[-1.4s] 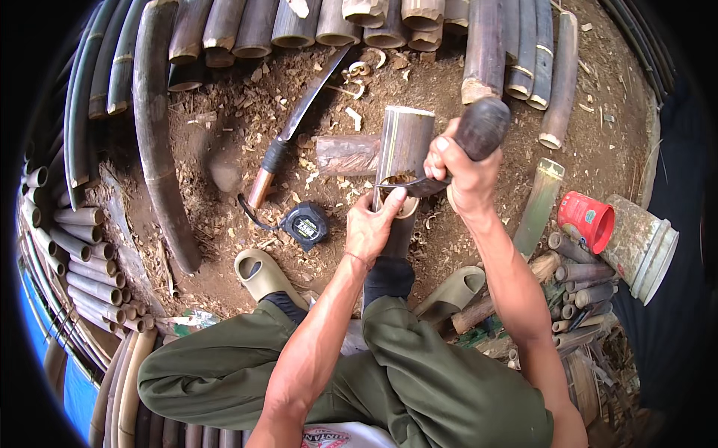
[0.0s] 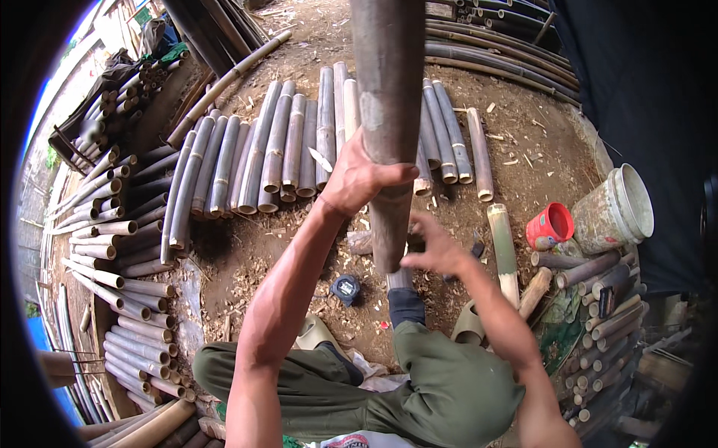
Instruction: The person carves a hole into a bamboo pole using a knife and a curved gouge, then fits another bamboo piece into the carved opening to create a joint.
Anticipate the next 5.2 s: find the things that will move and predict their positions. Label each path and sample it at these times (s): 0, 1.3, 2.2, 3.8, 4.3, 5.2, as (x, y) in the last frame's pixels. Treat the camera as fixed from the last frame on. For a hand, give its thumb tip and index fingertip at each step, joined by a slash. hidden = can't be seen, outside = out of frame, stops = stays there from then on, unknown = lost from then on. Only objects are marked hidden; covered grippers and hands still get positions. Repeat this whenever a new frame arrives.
long brown bamboo pole: (390, 134) (508, 186) (428, 179) (484, 176) (463, 188) (410, 199)
green bamboo mallet: (504, 252) (504, 252) (488, 241) hidden (630, 183) (504, 252)
left hand: (417, 170)/(405, 140) (476, 253)/(471, 191) (470, 242)/(449, 119) (539, 205)/(511, 83) (523, 213)/(496, 90) (436, 238)/(410, 163)
right hand: (403, 257)/(409, 209) (416, 71)/(399, 36) (490, 287)/(515, 266) unknown

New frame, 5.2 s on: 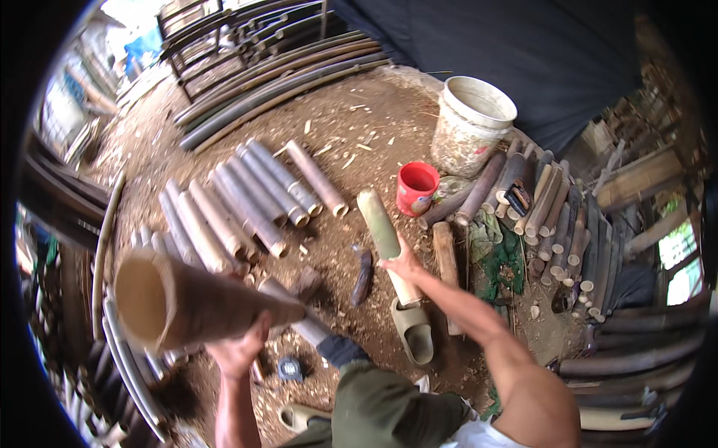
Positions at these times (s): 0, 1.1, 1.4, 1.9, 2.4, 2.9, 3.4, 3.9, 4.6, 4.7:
curved carving knife: (362, 277) (362, 277) (360, 277) (319, 314) (345, 323) (351, 302) (362, 286) stops
long brown bamboo pole: (224, 307) (217, 335) (216, 361) (224, 352) (225, 357) (286, 268) (324, 264) (320, 280) (328, 296) (324, 283)
brown wooden stick: (448, 274) (464, 197) (470, 174) stops
left hand: (263, 319)/(215, 273) (272, 326)/(223, 295) (258, 355)/(211, 319) (267, 342)/(227, 310) (275, 339)/(236, 304) (299, 324)/(272, 287) (307, 307)/(263, 277) (312, 310)/(273, 283) (320, 311)/(277, 283) (320, 310)/(277, 281)
right hand: (379, 264)/(395, 230) (407, 231)/(423, 217) (357, 280)/(376, 270) (313, 307)/(310, 308) (337, 319)/(335, 314) (345, 318)/(326, 310) (327, 289)/(324, 253) (279, 340)/(249, 270) (295, 352)/(264, 276) (289, 347)/(256, 271)

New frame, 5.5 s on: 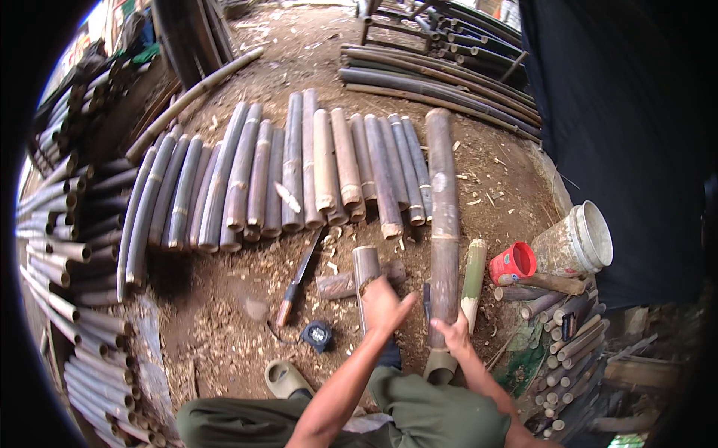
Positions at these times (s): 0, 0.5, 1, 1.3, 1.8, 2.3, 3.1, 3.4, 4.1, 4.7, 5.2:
bamboo pole with carved holes: (369, 293) (367, 298) (367, 312) (365, 314) (367, 311) (361, 300) (362, 294) (362, 294) (362, 294) (365, 293) (367, 288)
long brown bamboo pole: (444, 230) (441, 191) stops
long straight knife: (298, 278) (298, 278) (298, 278) (298, 278) (298, 278) (298, 278) (302, 288) (388, 267) (515, 261) (416, 288) (408, 269)
tape measure: (317, 335) (317, 335) (317, 335) (317, 335) (317, 335) (317, 335) (317, 335) (314, 335) (307, 335) (265, 288) (265, 288)
left hand: (418, 294)/(386, 282) (387, 322)/(352, 321) (375, 304)/(347, 295) (378, 308)/(346, 304) (377, 301)/(346, 293) (374, 297)/(343, 288) (290, 310)/(285, 317) (357, 323)/(347, 313) (306, 349)/(307, 323) (367, 247)/(336, 232) (374, 250)/(345, 238)
right hand: (430, 320)/(441, 301) (446, 254)/(458, 235) (439, 404)/(450, 391) (442, 421)/(452, 410) (446, 424)/(457, 413) (448, 421)/(459, 410) (346, 325)/(345, 312) (372, 313)/(356, 303) (500, 272)/(495, 275) (404, 315)/(423, 300) (385, 216)/(403, 203)

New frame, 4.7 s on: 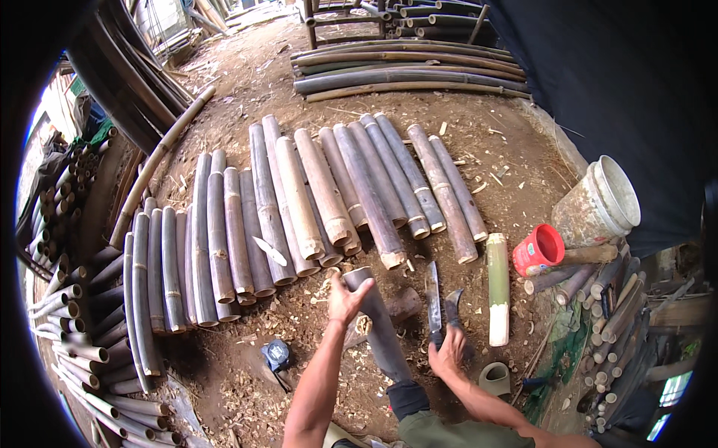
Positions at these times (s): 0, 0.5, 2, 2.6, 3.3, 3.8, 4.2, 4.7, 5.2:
short purplish bamboo piece: (369, 195) (367, 190) (428, 169) stops
short brown bamboo piece: (237, 232) (237, 232) (237, 232) (229, 230) (273, 259) (277, 264) (228, 252) stops
short dark bamboo piece with node ring: (218, 237) (218, 237) (218, 237) (218, 237) (218, 237) (199, 258) (140, 273) (275, 352) (316, 332)
left hand: (371, 285)/(335, 274) (379, 287)/(346, 277) (233, 288)/(217, 292) (244, 287)/(226, 283) (286, 303)/(275, 307) (179, 301)/(197, 298) (130, 353)/(113, 332) (189, 296)/(222, 278) (340, 337)/(313, 312)
right hand: (430, 341)/(447, 320) (384, 242)/(400, 218) (432, 313)/(433, 291) (434, 330)/(431, 312) (305, 299)/(303, 295) (300, 318)/(303, 300) (259, 292)/(262, 239) (339, 428)/(321, 383) (399, 355)/(407, 328)

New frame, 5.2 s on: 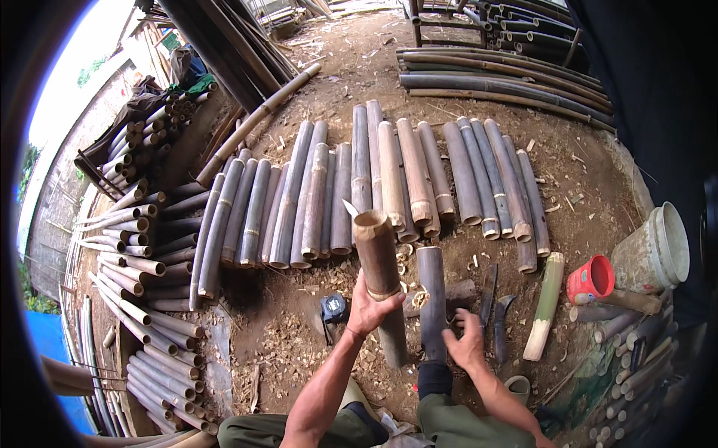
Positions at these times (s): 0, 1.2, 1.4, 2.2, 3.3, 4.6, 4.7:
green bamboo mallet: (545, 306) (545, 306) (545, 306) (545, 306) (545, 306) (545, 369) (545, 373)
long straight knife: (487, 308) (532, 310) (531, 309) (488, 313) (528, 317) (420, 290) (422, 292)
short dark bamboo piece with node ring: (383, 286) (402, 311) (401, 314) (404, 323) (354, 237) (356, 206) (356, 206)
left hand: (403, 293)/(385, 268) (396, 395)/(363, 340) (397, 398)/(366, 341) (411, 398)/(377, 343) (384, 258)/(352, 248) (447, 312)/(417, 307) (449, 311)/(420, 306)
right hand: (443, 335)/(459, 312) (522, 328)/(524, 314) (521, 328)/(524, 314) (496, 319)/(501, 313) (534, 342)/(536, 326) (543, 410)/(565, 378) (541, 417)/(563, 385)

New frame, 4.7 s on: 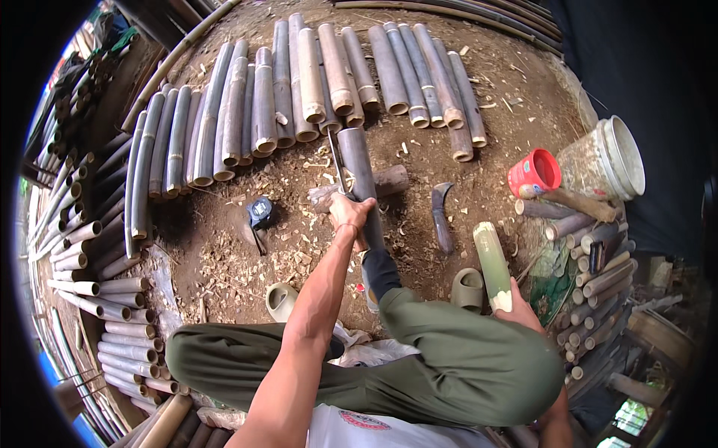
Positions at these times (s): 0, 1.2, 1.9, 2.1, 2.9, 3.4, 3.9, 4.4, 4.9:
green bamboo mallet: (492, 267) (499, 234) (480, 155) (456, 156) (406, 169) (385, 175) (388, 175) (434, 177) (435, 190)
long straight knife: (342, 183) (304, 184) (305, 209) (305, 208) (303, 211) (303, 209) (305, 213) (315, 176) (314, 254)
left hand: (374, 201)/(343, 201) (298, 211)/(290, 207) (298, 212)/(276, 219) (297, 212)/(277, 218) (296, 215)/(278, 219) (300, 214)/(279, 217) (301, 219)/(281, 223) (309, 181)/(282, 170) (289, 264)/(286, 258)
right hand: (499, 313)/(515, 278) (494, 261)/(488, 243) (480, 230)/(466, 184) (462, 216)/(460, 165) (419, 221)/(428, 157) (416, 223)/(413, 174) (422, 214)/(421, 160) (442, 196)/(430, 184) (452, 232)/(447, 196)

